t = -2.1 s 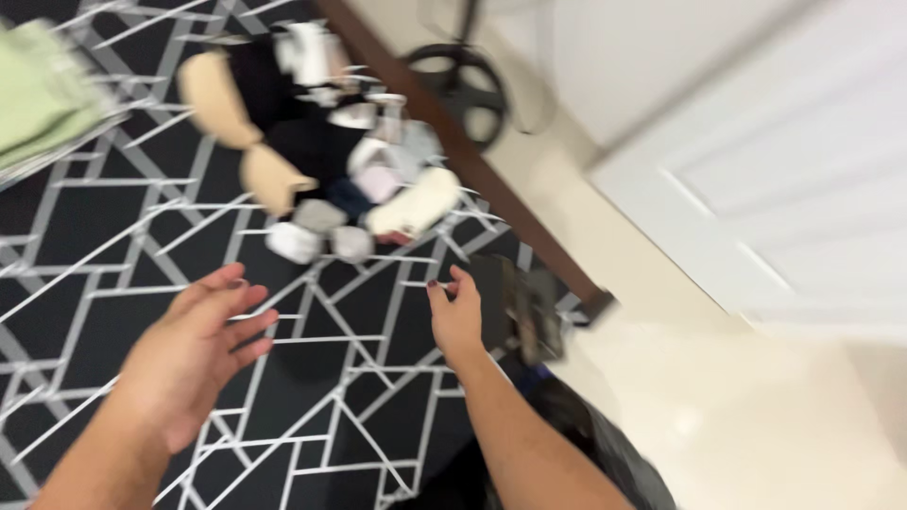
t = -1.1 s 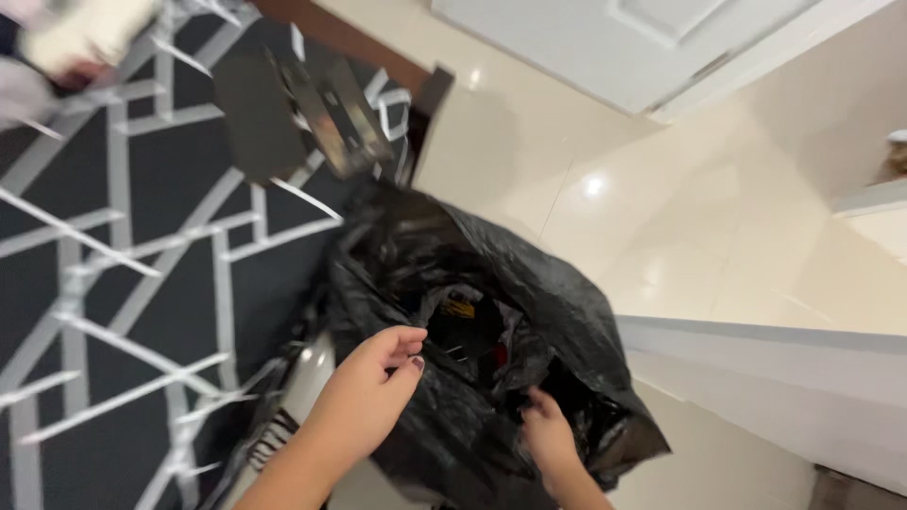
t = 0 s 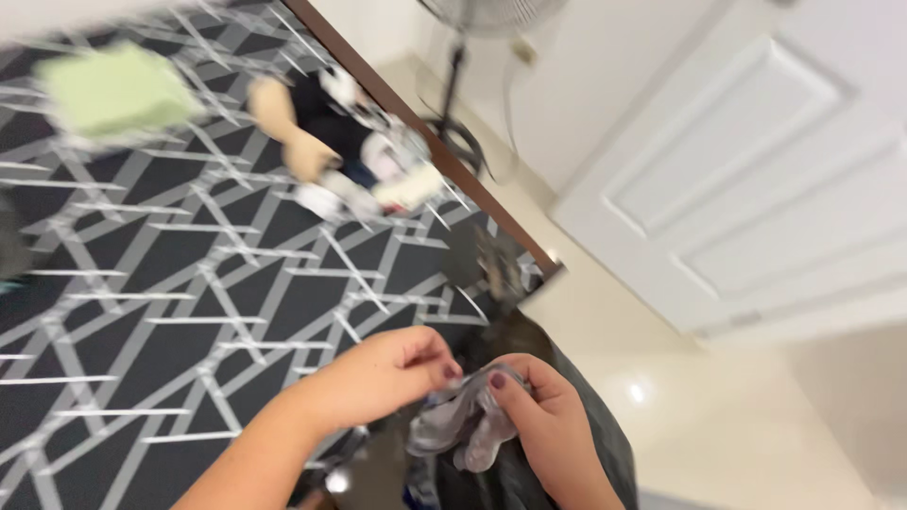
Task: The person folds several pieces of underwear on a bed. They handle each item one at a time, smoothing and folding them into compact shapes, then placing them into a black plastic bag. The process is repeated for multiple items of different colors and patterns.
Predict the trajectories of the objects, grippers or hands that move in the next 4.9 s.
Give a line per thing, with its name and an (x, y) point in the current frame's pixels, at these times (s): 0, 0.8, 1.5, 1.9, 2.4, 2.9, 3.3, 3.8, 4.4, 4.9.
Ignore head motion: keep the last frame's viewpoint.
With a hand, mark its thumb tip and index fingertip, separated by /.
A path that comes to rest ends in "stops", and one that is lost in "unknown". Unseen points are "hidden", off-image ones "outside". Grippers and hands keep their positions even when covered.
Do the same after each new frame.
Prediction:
gray floral underwear: (465, 419) outside (136, 253) (167, 191) outside outside outside (51, 248) outside (137, 99)
left hand: (455, 370)/(457, 375) outside outside outside outside/(79, 124) unknown
right hand: (500, 380)/(489, 379) outside/(44, 505) (303, 79)/(285, 92) (347, 117)/(333, 114) (199, 198)/(154, 176) (225, 393)/(227, 384) (244, 131)/(247, 161) (313, 116)/(310, 134) outside outside

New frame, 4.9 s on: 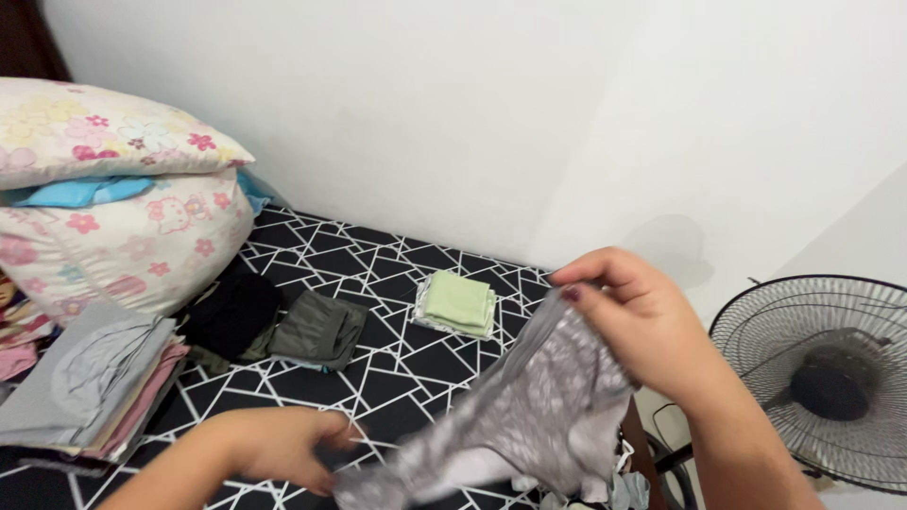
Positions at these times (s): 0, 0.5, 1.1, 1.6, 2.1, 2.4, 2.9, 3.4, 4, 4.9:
gray floral underwear: (517, 414) (528, 397) (453, 413) (420, 384) (417, 378) (425, 363) (418, 379) (419, 358) (439, 356) (430, 434)
left hand: (324, 492)/(354, 445) (482, 379)/(500, 383) (488, 337)/(500, 341) (371, 303)/(386, 302) (362, 330)/(385, 309) (330, 320)/(359, 310) (331, 326)/(348, 331) (352, 312)/(353, 307) (366, 348)/(385, 332) (420, 416)/(426, 393)
right hand: (574, 292)/(560, 283) (584, 299)/(574, 294) (527, 394)/(465, 393) (508, 388)/(477, 379) (530, 372)/(519, 349) (547, 360)/(544, 347) (561, 359)/(553, 355) (553, 354)/(538, 337) (537, 356)/(538, 347) (468, 416)/(470, 393)

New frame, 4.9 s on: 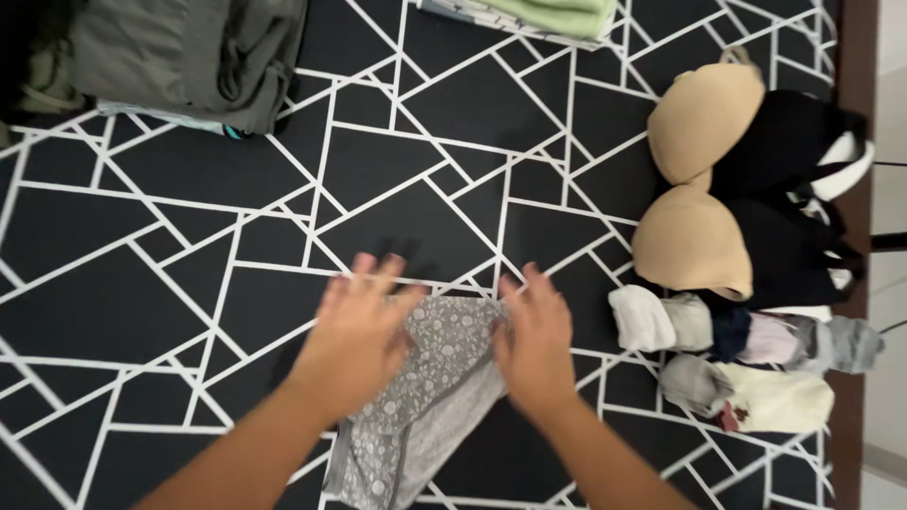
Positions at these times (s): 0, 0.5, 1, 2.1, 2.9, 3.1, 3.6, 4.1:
gray floral underwear: (422, 380) (429, 377) (421, 330) (437, 297) (421, 331) (417, 330) (414, 351) (440, 392)
left hand: (402, 342)/(415, 292) (348, 417)/(392, 386) (362, 288)/(390, 307) (384, 309)/(365, 308) (366, 362)/(351, 342) (359, 364)/(340, 332) (372, 352)/(374, 331) (364, 412)/(386, 391)
right hand: (502, 330)/(510, 288) (469, 484)/(447, 440) (434, 305)/(437, 292) (529, 318)/(542, 310) (474, 393)/(490, 341) (472, 394)/(487, 340) (403, 291)/(402, 252) (450, 477)/(419, 446)

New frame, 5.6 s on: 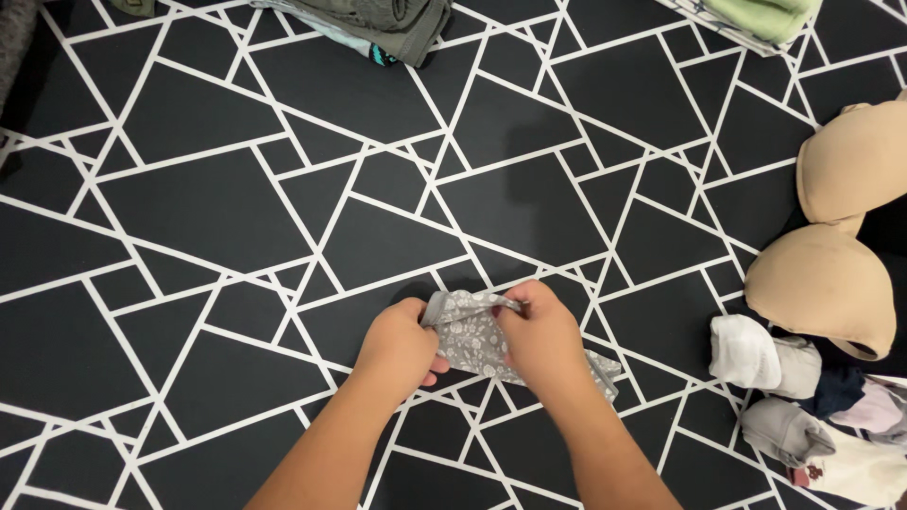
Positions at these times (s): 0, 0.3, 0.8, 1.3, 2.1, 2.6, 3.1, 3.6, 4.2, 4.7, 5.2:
gray floral underwear: (489, 343) (489, 348) (521, 358) (519, 353) (514, 354) (523, 354) (486, 348) (467, 340) (470, 338) outside hidden
left hand: (430, 331)/(440, 320) (421, 334)/(441, 319) (440, 344)/(452, 337) (439, 331)/(441, 324) (439, 346)/(446, 324) (499, 396)/(514, 337) (457, 350)/(471, 336) (439, 341)/(444, 330) (444, 331)/(436, 330) outside/(515, 412) unknown
right hand: (496, 308)/(500, 311) (502, 324)/(505, 315) (491, 377)/(491, 367) (479, 385)/(485, 377) (557, 360)/(606, 338) (574, 366)/(606, 372) (515, 368)/(526, 358) (477, 373)/(490, 327) (488, 349)/(498, 356) outside unknown

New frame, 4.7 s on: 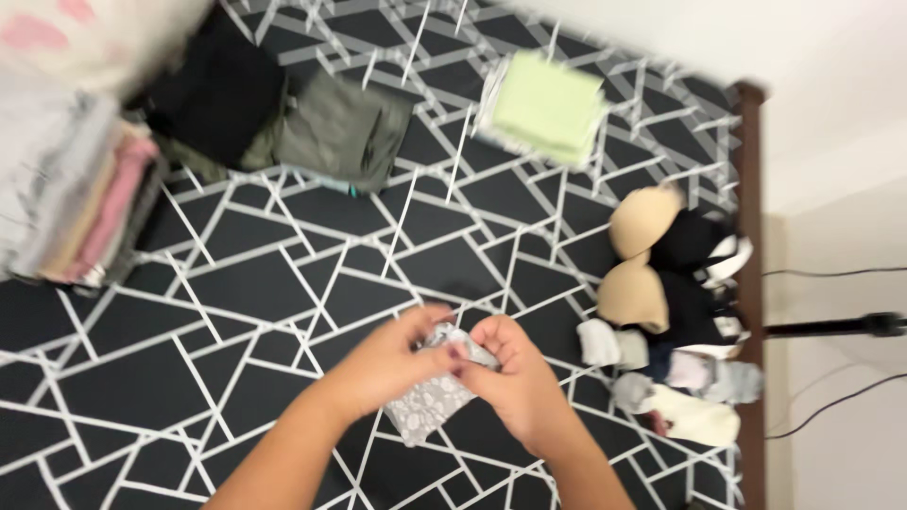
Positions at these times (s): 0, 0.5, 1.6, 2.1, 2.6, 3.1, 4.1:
gray floral underwear: (437, 392) outside outside outside outside hidden hidden
left hand: (451, 346)/(446, 321) outside outside outside unknown
right hand: (460, 367)/(469, 347) outside/(732, 480) outside outside outside outside unknown

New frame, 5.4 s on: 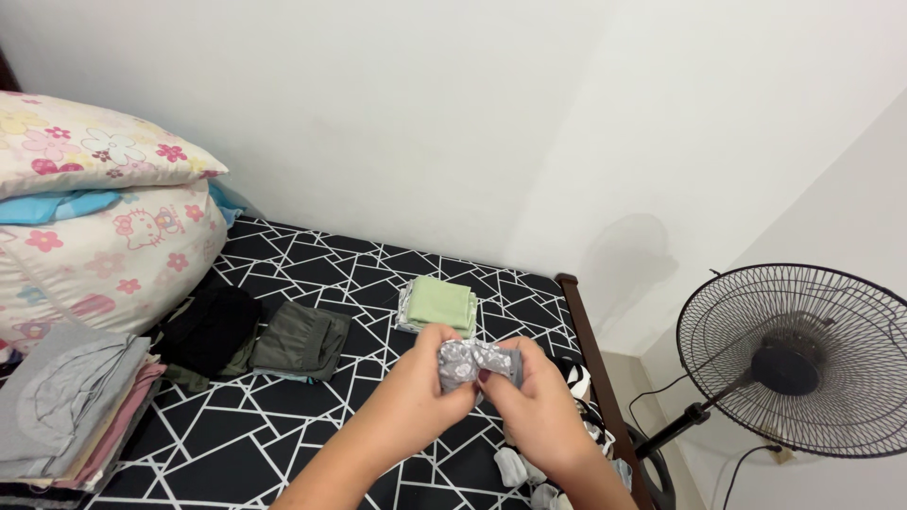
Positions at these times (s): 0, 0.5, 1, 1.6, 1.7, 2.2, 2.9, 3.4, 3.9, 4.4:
gray floral underwear: (475, 363) (448, 357) (449, 368) (483, 357) (486, 358) (478, 366) (485, 344) (488, 361) (463, 360) (486, 399)
left hand: (471, 384)/(459, 347) (448, 367)/(434, 343) (425, 336)/(452, 336) (486, 374)/(468, 367) (486, 376)/(468, 369) (459, 370)/(451, 360) (470, 351)/(460, 347) (471, 372)/(455, 358) (443, 355)/(453, 321) (487, 398)/(500, 372)
right hand: (483, 374)/(483, 361) (456, 401)/(467, 340) (447, 396)/(445, 351) (479, 374)/(487, 343) (482, 373)/(493, 346) (476, 387)/(485, 350) (482, 351)/(501, 337) (481, 374)/(492, 357) (474, 383)/(481, 359) (506, 415)/(496, 408)

